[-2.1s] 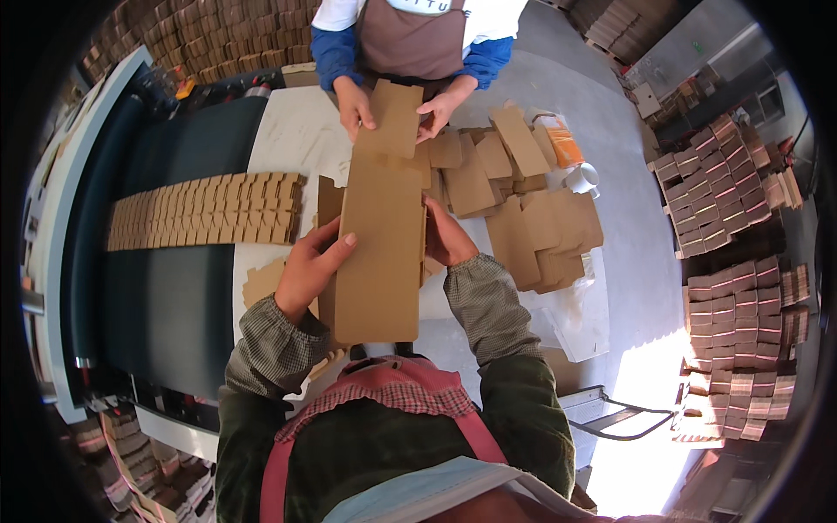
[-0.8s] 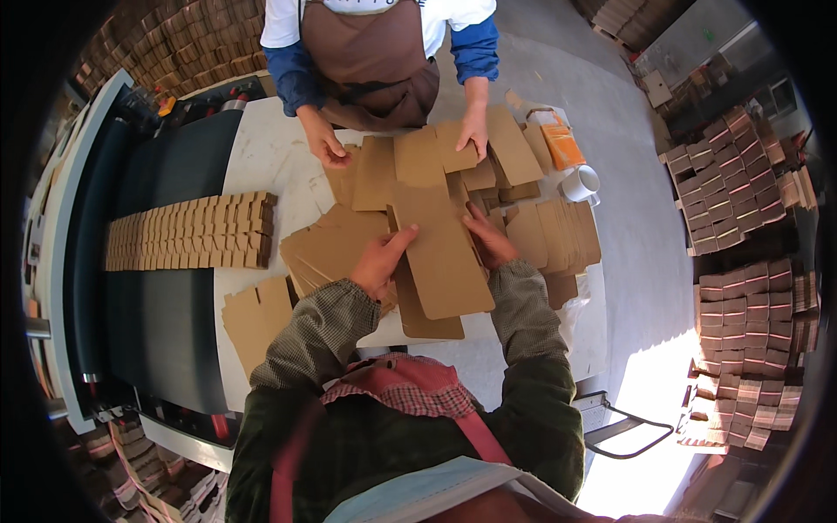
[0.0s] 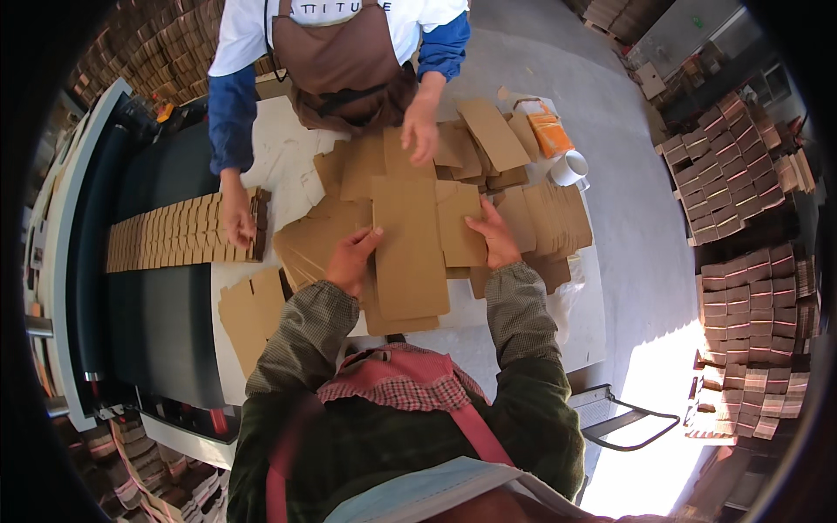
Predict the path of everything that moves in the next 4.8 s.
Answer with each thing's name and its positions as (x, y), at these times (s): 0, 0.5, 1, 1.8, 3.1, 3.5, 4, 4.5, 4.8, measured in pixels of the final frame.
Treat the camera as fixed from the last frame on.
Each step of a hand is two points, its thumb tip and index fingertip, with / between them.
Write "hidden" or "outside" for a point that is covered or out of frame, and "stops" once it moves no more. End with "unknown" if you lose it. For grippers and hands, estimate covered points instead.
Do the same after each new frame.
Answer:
flat brown cardboard box blank: (418, 242) (479, 255) (498, 242) (482, 254) stops
flat brown cardboard box blank: (395, 324) (318, 286) (338, 302) (330, 290) (322, 282) (354, 246) (443, 201) (455, 153) (455, 153)
left hand: (377, 230)/(385, 232) (287, 281)/(286, 267) (303, 308)/(307, 294) (317, 338)/(290, 302) (287, 274)/(305, 271) (323, 231)/(341, 238) (321, 273)/(335, 268) (249, 378)/(256, 373) (253, 370)/(252, 367)
right hand: (469, 220)/(472, 195) (508, 233)/(517, 208) (516, 221)/(529, 194) (340, 245)/(342, 250) (347, 239)/(336, 243) (390, 212)/(367, 220) (488, 184)/(487, 174) (528, 119)/(531, 109) (428, 211)/(425, 204)

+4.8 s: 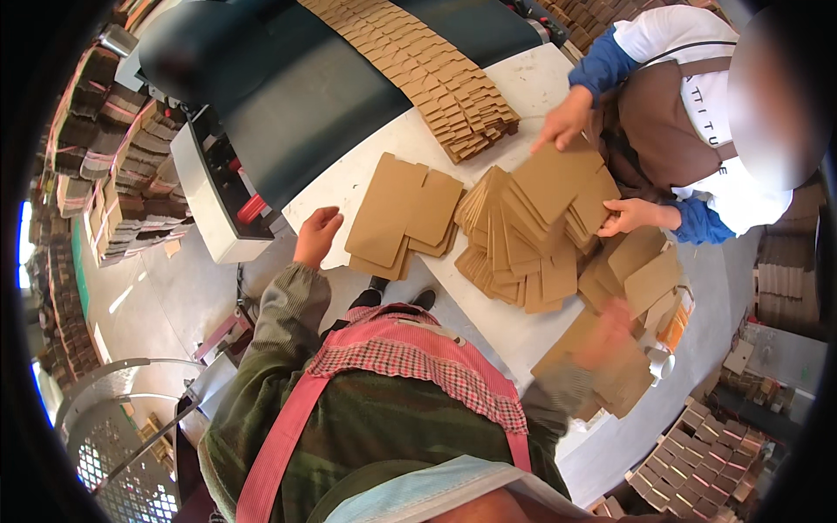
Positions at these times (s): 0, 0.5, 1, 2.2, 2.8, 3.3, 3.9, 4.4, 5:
flat brown cardboard box blank: (396, 207) (397, 208) (379, 223) (571, 341) (577, 352) (577, 352) (577, 352) (577, 352) hidden
flat brown cardboard box blank: hidden hidden hidden (418, 214) (400, 217) (395, 209) (405, 221) (463, 251) (571, 367)
left hand: (341, 215)/(338, 209) (372, 202)/(363, 188) (366, 216)/(366, 177) (418, 224)/(415, 193) (381, 219)/(360, 199) (362, 198)/(358, 195) (399, 193)/(400, 159) (439, 223)/(446, 196) (422, 207)/(424, 193)
right hand: (613, 309)/(613, 299) (429, 219)/(445, 219) (453, 199)/(439, 199) (601, 364)/(618, 355) (591, 343)/(608, 340) (430, 237)/(457, 229) (475, 193)/(451, 185) (521, 244)/(495, 223) (592, 381)/(601, 373)

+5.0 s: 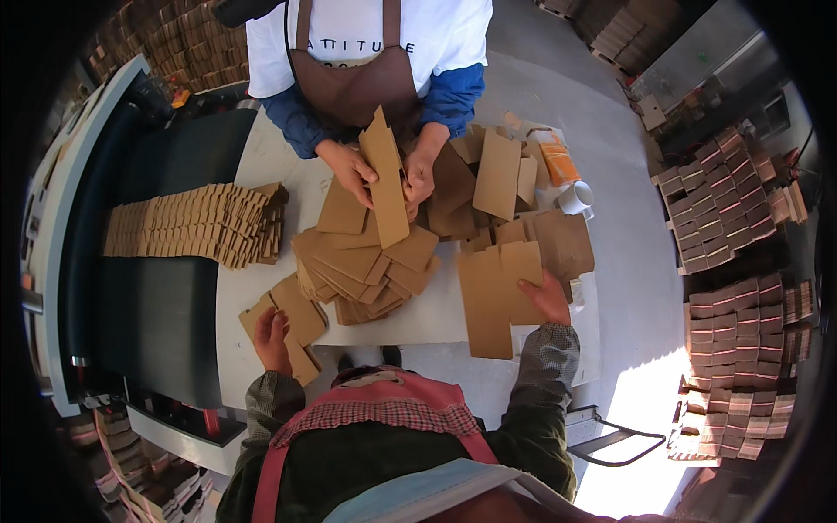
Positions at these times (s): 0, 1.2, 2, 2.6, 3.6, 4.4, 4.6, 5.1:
flat brown cardboard box blank: (497, 290) (464, 287) hidden hidden hidden hidden hidden hidden
flat brown cardboard box blank: (386, 177) (335, 308) (485, 292) (476, 275) stops
flat brown cardboard box blank: (288, 324) (288, 324) (288, 324) (288, 324) (277, 338) (340, 310) (346, 306) (349, 301)
left hand: (277, 319)/(271, 308) (275, 322)/(301, 314) (268, 337)/(262, 327) (261, 353)/(248, 351) (251, 334)/(237, 313) (312, 300)/(286, 274) (325, 308)/(289, 275) (326, 315)/(291, 274)
right hand: (523, 280)/(526, 266) (425, 289)/(404, 285) (526, 291)/(534, 274) (363, 316)/(364, 295) (293, 290)/(287, 292) (376, 249)/(356, 256) (383, 244)/(359, 249) (387, 243)/(364, 248)

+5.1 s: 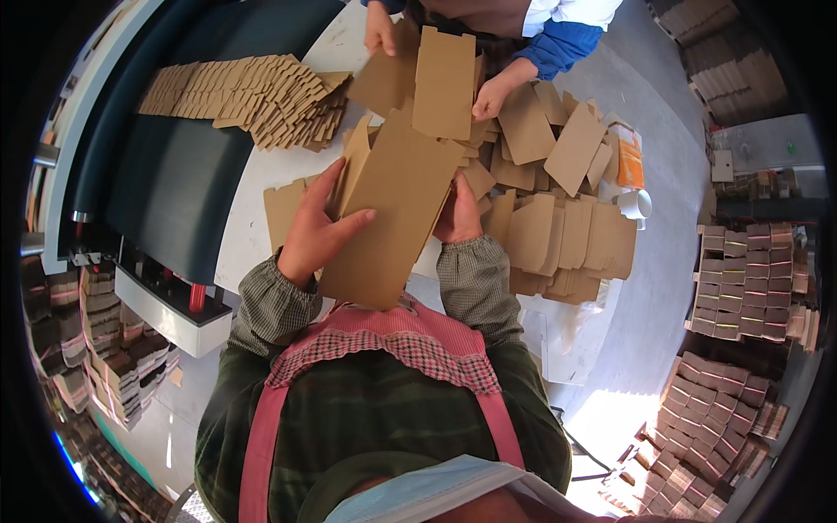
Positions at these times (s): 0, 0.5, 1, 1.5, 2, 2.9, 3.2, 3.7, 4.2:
flat brown cardboard box blank: (390, 209) (406, 199) (522, 244) (511, 233) (504, 229) stops
flat brown cardboard box blank: (284, 209) (284, 209) (284, 209) (296, 220) (273, 224) (201, 253) (242, 244) (301, 222) (291, 226)
left hand: (363, 214)/(340, 160) (345, 208)/(358, 195) (264, 240)/(257, 236) (283, 236)/(255, 230) (278, 229)/(261, 218) (229, 285)/(229, 263) (265, 256)/(258, 217) (304, 197)/(298, 178) (290, 197)/(288, 178)
right hand: (451, 165)/(425, 161) (477, 211)/(485, 184) (560, 250)/(571, 241) (541, 237)/(561, 233) (435, 228)/(454, 206) (339, 208)/(347, 196) (352, 195)/(361, 174) (383, 163)/(352, 167) (380, 160)/(349, 162)

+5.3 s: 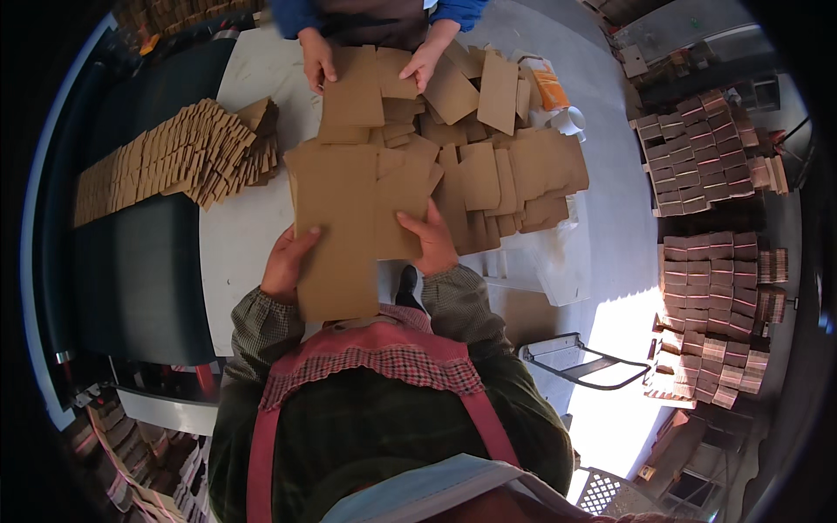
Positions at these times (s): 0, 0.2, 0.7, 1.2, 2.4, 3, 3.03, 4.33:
flat brown cardboard box blank: (353, 220) (475, 196) (488, 184) (494, 170) (520, 170) (502, 168) stops
thick stack of brown cardboard blanks: (408, 170) (408, 170) (408, 170) (408, 170) (408, 170) (408, 170) (408, 170) (346, 169)
left hand: (317, 229)/(329, 218) (400, 227)/(402, 223) (447, 204)/(431, 199) (469, 172)/(442, 167) (503, 194)/(482, 171) (451, 210)/(444, 191) (436, 208)/(428, 190) (328, 203)/(310, 216)
right hand: (406, 213)/(408, 189) (509, 201)/(516, 184) (507, 189)/(514, 172) (507, 174)/(519, 153) (545, 190)/(552, 168) (506, 195)/(505, 178) (505, 196)/(505, 180) (380, 194)/(387, 175)

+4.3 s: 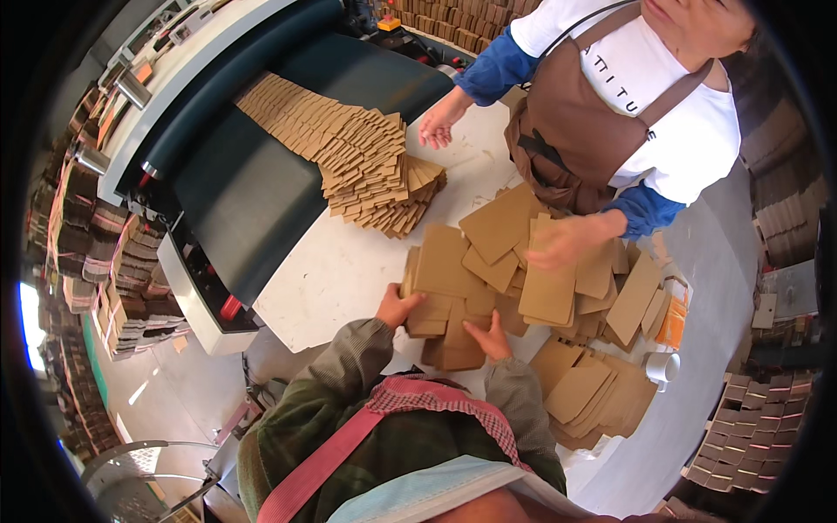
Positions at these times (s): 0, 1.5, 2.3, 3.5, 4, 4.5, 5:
thick stack of brown cardboard blanks: (447, 298) (393, 310) stops
flat brown cardboard box blank: hidden (424, 308) (468, 318) (503, 357) (501, 358) (512, 357) (502, 350)
left hand: (423, 295)/(405, 289) (377, 318)/(351, 259) (376, 315)/(363, 258) (491, 354)/(475, 305) (492, 350)/(467, 303) (501, 350)/(476, 303) (493, 352)/(470, 302)
right hand: (467, 322)/(488, 308) (421, 309)/(455, 298) (491, 313)/(489, 301) (558, 323)/(539, 313) (556, 321)/(538, 311) (564, 332)/(543, 314) (535, 348)/(539, 333)

